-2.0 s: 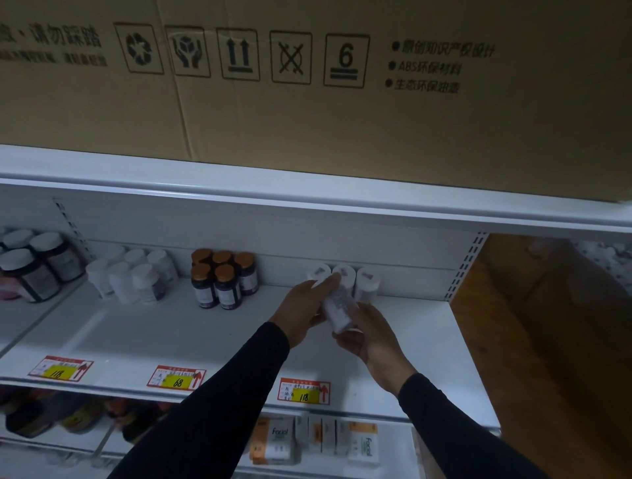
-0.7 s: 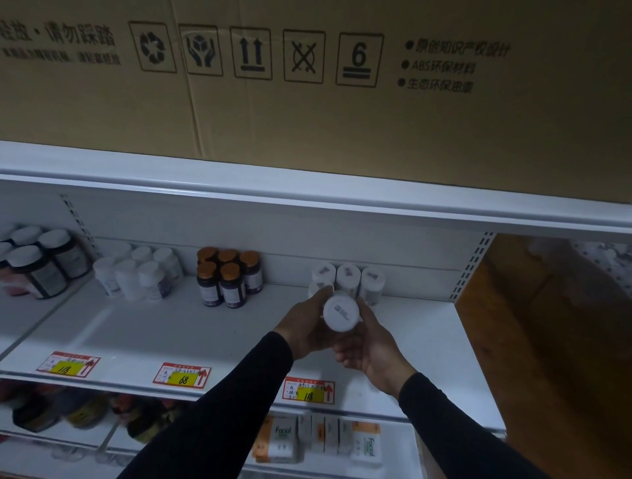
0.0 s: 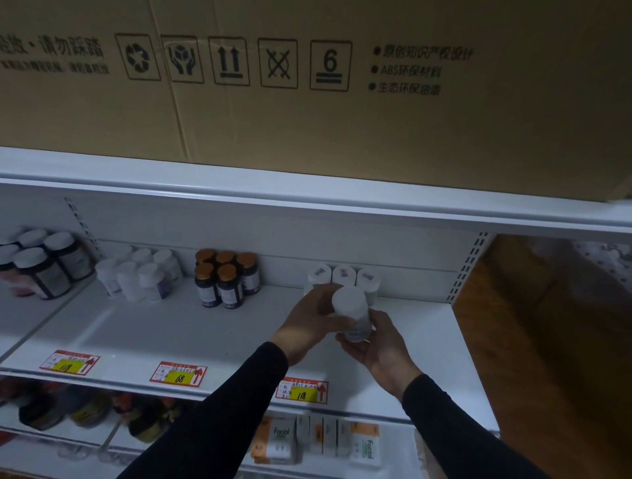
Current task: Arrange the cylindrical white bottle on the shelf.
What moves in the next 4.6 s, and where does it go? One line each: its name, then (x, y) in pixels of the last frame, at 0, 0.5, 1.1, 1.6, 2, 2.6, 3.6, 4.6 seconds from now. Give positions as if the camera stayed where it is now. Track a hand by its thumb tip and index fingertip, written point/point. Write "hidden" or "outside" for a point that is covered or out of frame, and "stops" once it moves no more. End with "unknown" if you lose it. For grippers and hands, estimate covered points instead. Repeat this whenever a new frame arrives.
white cylindrical bottle: (352, 312) (384, 326) (542, 444) hidden hidden hidden hidden hidden
left hand: (355, 323)/(349, 294) (398, 330)/(387, 307) (555, 461)/(557, 409) unknown
right hand: (366, 312)/(352, 314) (410, 328)/(399, 325) outside unknown

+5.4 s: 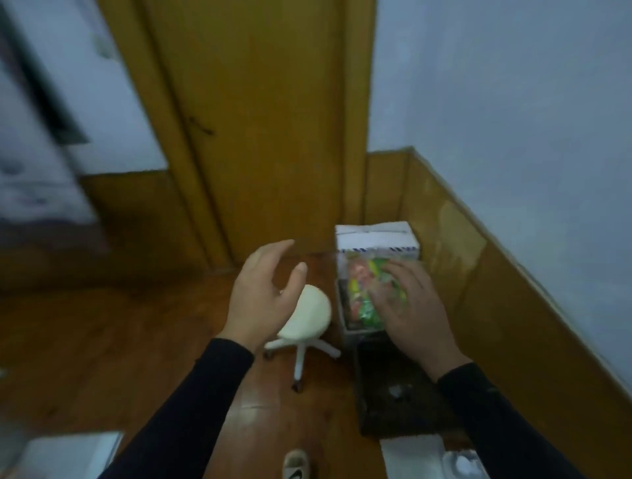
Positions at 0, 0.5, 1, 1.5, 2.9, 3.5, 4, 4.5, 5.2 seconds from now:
left hand: (302, 265)/(294, 242) outside outside outside outside outside outside outside outside
right hand: (370, 286)/(377, 270) outside outside outside outside outside outside outside outside

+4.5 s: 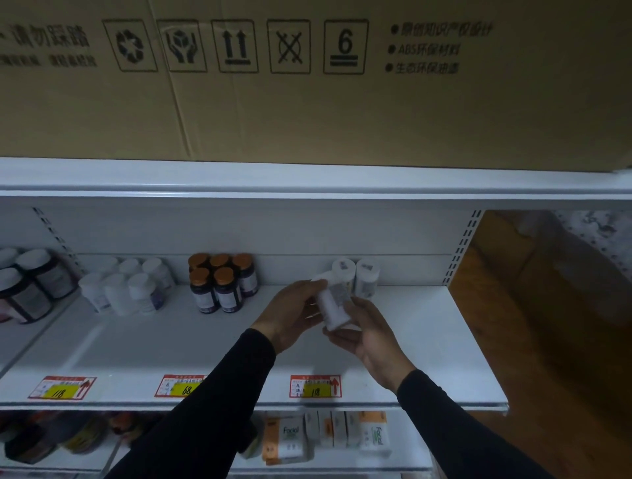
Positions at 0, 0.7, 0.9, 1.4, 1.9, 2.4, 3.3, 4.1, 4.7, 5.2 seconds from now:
white cylindrical bottle: (333, 303) (333, 305) (333, 303) (338, 304) (328, 311) (326, 303) (337, 297) (316, 259) (319, 272) (320, 271)
left hand: (325, 283)/(330, 286) (322, 283)/(330, 291) (315, 277)/(326, 288) (325, 287)/(332, 295) (313, 294)/(331, 319) (318, 297)/(322, 294) (340, 292)/(335, 280) (327, 260)/(316, 251) (328, 273)/(320, 268) (344, 265)/(327, 248)
right hand: (344, 303)/(340, 297) (347, 303)/(337, 302) (347, 304)/(338, 305) (354, 299)/(330, 314) (343, 301)/(323, 332) (345, 309)/(327, 322) (355, 312)/(343, 317) (358, 341)/(370, 320) stops

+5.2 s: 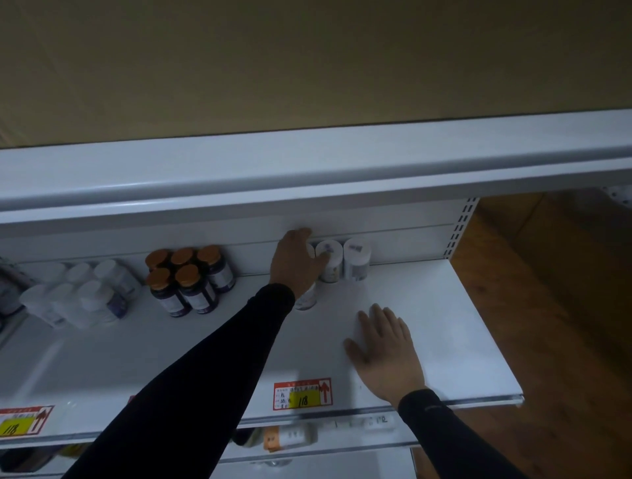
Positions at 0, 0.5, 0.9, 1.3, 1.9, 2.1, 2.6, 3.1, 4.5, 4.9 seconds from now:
white cylindrical bottle: (331, 260) (332, 256) (331, 251) (323, 251) (330, 308) (327, 318) (324, 323) (322, 322) (331, 324) (329, 332)
left hand: (326, 250)/(307, 230) (335, 262)/(318, 249) (339, 259)/(322, 242) (328, 243)/(314, 249) (324, 290)/(330, 288) (318, 293)/(325, 291) (317, 298)/(323, 296) (314, 291)/(321, 293) (314, 295)/(328, 310) (311, 300)/(328, 318)
right hand: (350, 337)/(362, 307) (348, 336)/(362, 306) (348, 337)/(361, 307) (351, 331)/(361, 316) (336, 323)/(341, 303) (344, 320)/(337, 312) (338, 327)/(338, 316) (337, 321)/(334, 314) (352, 313)/(320, 349) (347, 317)/(316, 356)

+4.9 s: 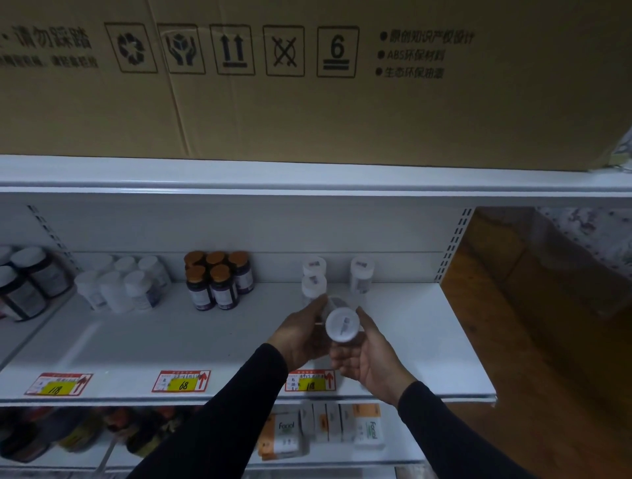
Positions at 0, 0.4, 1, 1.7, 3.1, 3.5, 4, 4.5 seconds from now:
white cylindrical bottle: (341, 321) (346, 311) (356, 317) (342, 260) hidden hidden hidden (339, 268)
white cylindrical bottle: (361, 276) (361, 276) (361, 276) (361, 276) (361, 276) (365, 273) (373, 270) (360, 296)
left hand: (327, 296)/(338, 315) (349, 326)/(347, 294) (363, 326)/(355, 299) (349, 262)/(333, 244) (368, 274)/(353, 261) (373, 271)/(353, 262) (378, 261)/(361, 255) (356, 278)/(359, 285)
right hand: (356, 309)/(328, 342) (357, 316)/(343, 316) (370, 320)/(356, 319) (364, 339)/(374, 319) (360, 347)/(373, 334) (362, 346)/(373, 331) (366, 335)/(372, 321) (377, 305)/(374, 299)

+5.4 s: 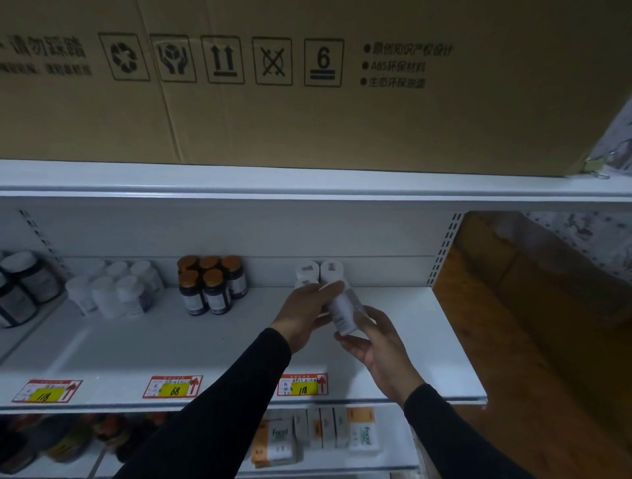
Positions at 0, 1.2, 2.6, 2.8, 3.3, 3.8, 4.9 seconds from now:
white cylindrical bottle: (344, 308) (354, 308) (349, 309) (352, 314) (358, 320) (356, 315) (355, 278)
left hand: (339, 284)/(341, 285) (326, 281)/(336, 291) (351, 311)/(350, 292) (356, 329)/(350, 297) (364, 325)/(358, 302) (366, 322)/(359, 305) (347, 362)/(333, 337)
right hand: (356, 313)/(352, 307) (372, 308)/(345, 321) (365, 314)/(346, 322) (365, 319)/(349, 320) (372, 323)/(358, 326) (348, 335)/(357, 304) (348, 288)/(357, 271)

